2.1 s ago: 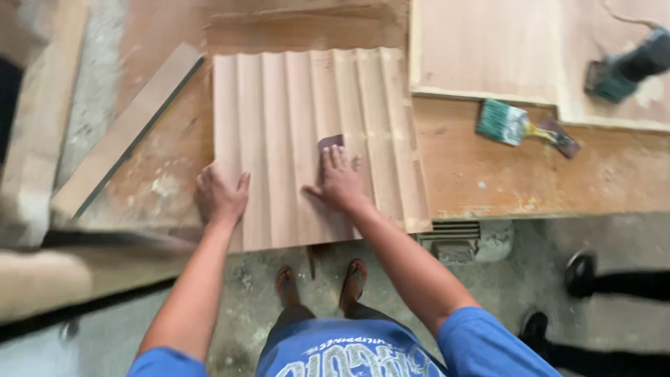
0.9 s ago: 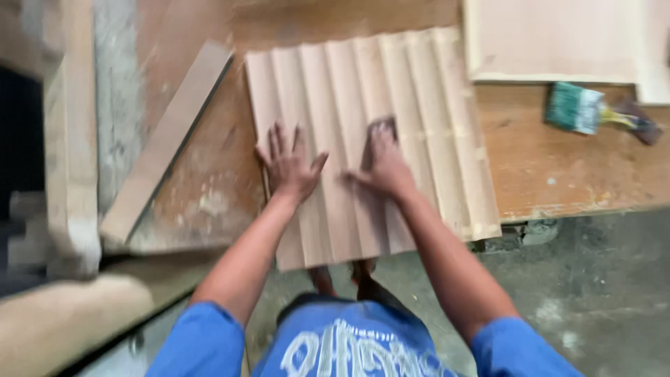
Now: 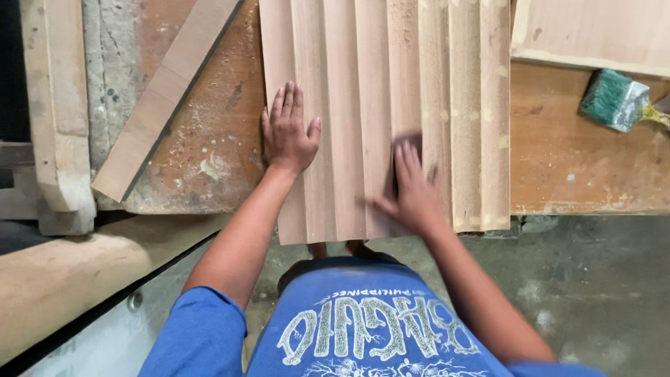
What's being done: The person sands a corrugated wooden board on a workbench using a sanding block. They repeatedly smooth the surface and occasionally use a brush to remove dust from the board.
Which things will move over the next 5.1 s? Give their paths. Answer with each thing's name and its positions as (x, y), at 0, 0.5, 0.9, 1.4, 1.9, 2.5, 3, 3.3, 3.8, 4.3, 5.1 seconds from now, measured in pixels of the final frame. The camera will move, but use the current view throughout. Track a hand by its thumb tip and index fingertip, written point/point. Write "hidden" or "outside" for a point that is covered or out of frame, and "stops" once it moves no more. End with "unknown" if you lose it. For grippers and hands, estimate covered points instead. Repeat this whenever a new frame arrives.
maroon sanding block: (407, 155) (402, 31) (406, 67) (411, 199) (412, 200) (409, 158) (402, 5) (405, 154) (401, 79) (405, 151) (411, 219)
left hand: (317, 123)/(299, 88) (318, 121)/(298, 87) (320, 119)/(302, 87) (319, 123)/(295, 87) (292, 154)/(278, 124) (295, 156)/(270, 129) (301, 156)/(268, 128) stops
right hand: (365, 200)/(394, 147) (355, 77)/(394, 22) (362, 118)/(394, 58) (371, 242)/(401, 193) (376, 246)/(401, 194) (367, 204)/(398, 151) (350, 47)/outside (363, 200)/(397, 145) (358, 127)/(393, 73) (365, 197)/(394, 145) (371, 266)/(399, 215)

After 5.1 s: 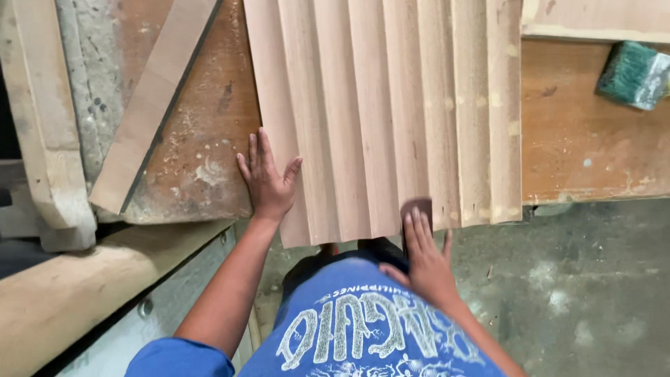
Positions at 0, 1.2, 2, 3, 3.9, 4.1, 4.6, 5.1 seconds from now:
maroon sanding block: (418, 220) (413, 165) (395, 9) (395, 44) (406, 113) (416, 221) (410, 165) outside
right hand: (378, 269)/(405, 216) (374, 213)/(403, 157) (350, 69)/outside (353, 95)/(384, 34) (363, 166)/(394, 105) (378, 269)/(404, 217) (368, 213)/(395, 158) (344, 37)/outside

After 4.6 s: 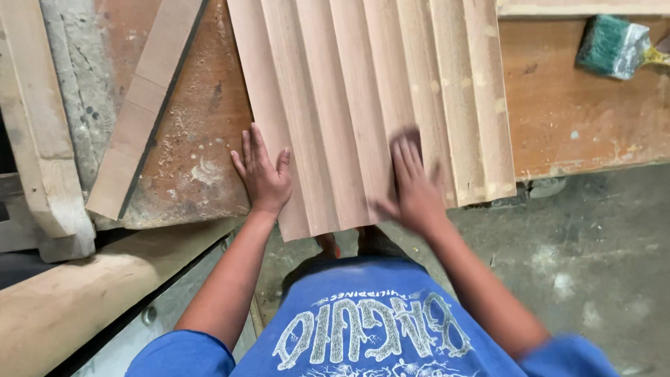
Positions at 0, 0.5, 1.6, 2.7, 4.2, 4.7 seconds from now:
maroon sanding block: (406, 150) outside outside outside (391, 64) (380, 7)
right hand: (368, 200)/(391, 144) (334, 31)/outside (330, 28)/outside (333, 54)/outside (356, 117)/(380, 61) (334, 60)/outside

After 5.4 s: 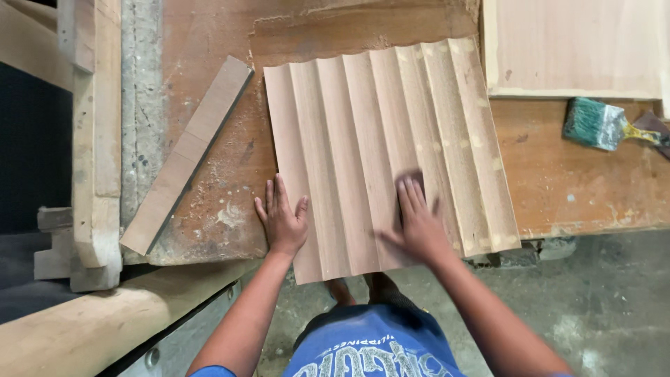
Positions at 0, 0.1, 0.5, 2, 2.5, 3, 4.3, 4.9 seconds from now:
maroon sanding block: (409, 190) (400, 140) (421, 232) (389, 81) (384, 54) (386, 58) (389, 80) (407, 172)
right hand: (374, 235)/(397, 183) (365, 179)/(390, 134) (389, 286)/(411, 232) (351, 122)/(378, 74) (348, 90)/(375, 46) (354, 103)/(375, 54) (355, 116)/(381, 72) (368, 220)/(395, 167)

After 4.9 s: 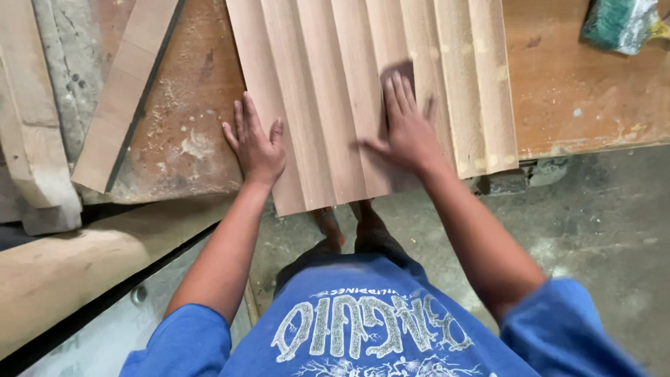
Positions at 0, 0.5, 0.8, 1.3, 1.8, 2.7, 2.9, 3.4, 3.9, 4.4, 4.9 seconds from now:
corrugated wooden board: (377, 68) (374, 57) (374, 61) (377, 63) (374, 59) (375, 58) (373, 66) (440, 39) (382, 101) (361, 86) (363, 84)
maroon sanding block: (398, 85) outside (389, 61) outside (383, 38) (550, 111) (577, 89) stops
left hand: (281, 121)/(248, 96) (281, 119)/(247, 94) (281, 121)/(246, 96) (282, 120)/(249, 96) (281, 119)/(248, 95) (311, 226)/(286, 187) (276, 214)/(285, 178) (200, 117)/(132, 115) (257, 239)/(232, 227) (281, 213)/(248, 190) (421, 182)/(410, 103)
right hand: (352, 144)/(384, 81) (340, 44)/outside (350, 100)/(377, 36) outside (343, 74)/(369, 13) (534, 146)/(578, 108) (468, 193)/(488, 139) outside (564, 184)/(578, 153) (483, 170)/(496, 164) (491, 167)/(501, 162)

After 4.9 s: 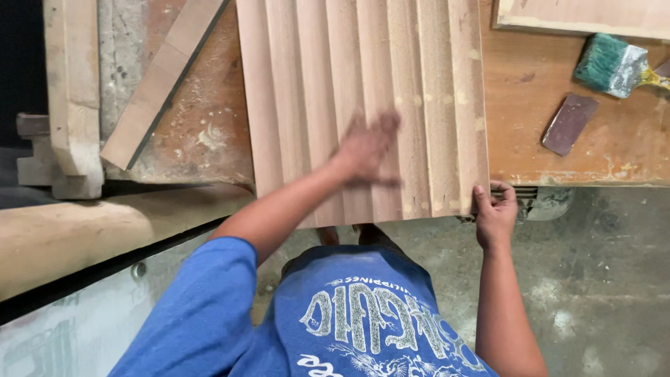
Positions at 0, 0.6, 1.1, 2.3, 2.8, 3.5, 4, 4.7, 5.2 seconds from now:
corrugated wooden board: (365, 102) (361, 101) (361, 93) (361, 100) (360, 83) (357, 99) (359, 91) stops
green-bristled paintbrush: (626, 69) (620, 70) hidden (386, 162) outside (390, 206) (361, 145) (359, 178) outside
left hand: (405, 191)/(401, 119) (273, 161)/(244, 159) (266, 169)/(258, 194) (266, 167)/(270, 188) (269, 166)/(273, 194) (266, 177)/(274, 185) (260, 178)/(272, 184) stops
right hand: (479, 187)/(490, 184) (634, 85)/(647, 74) unknown

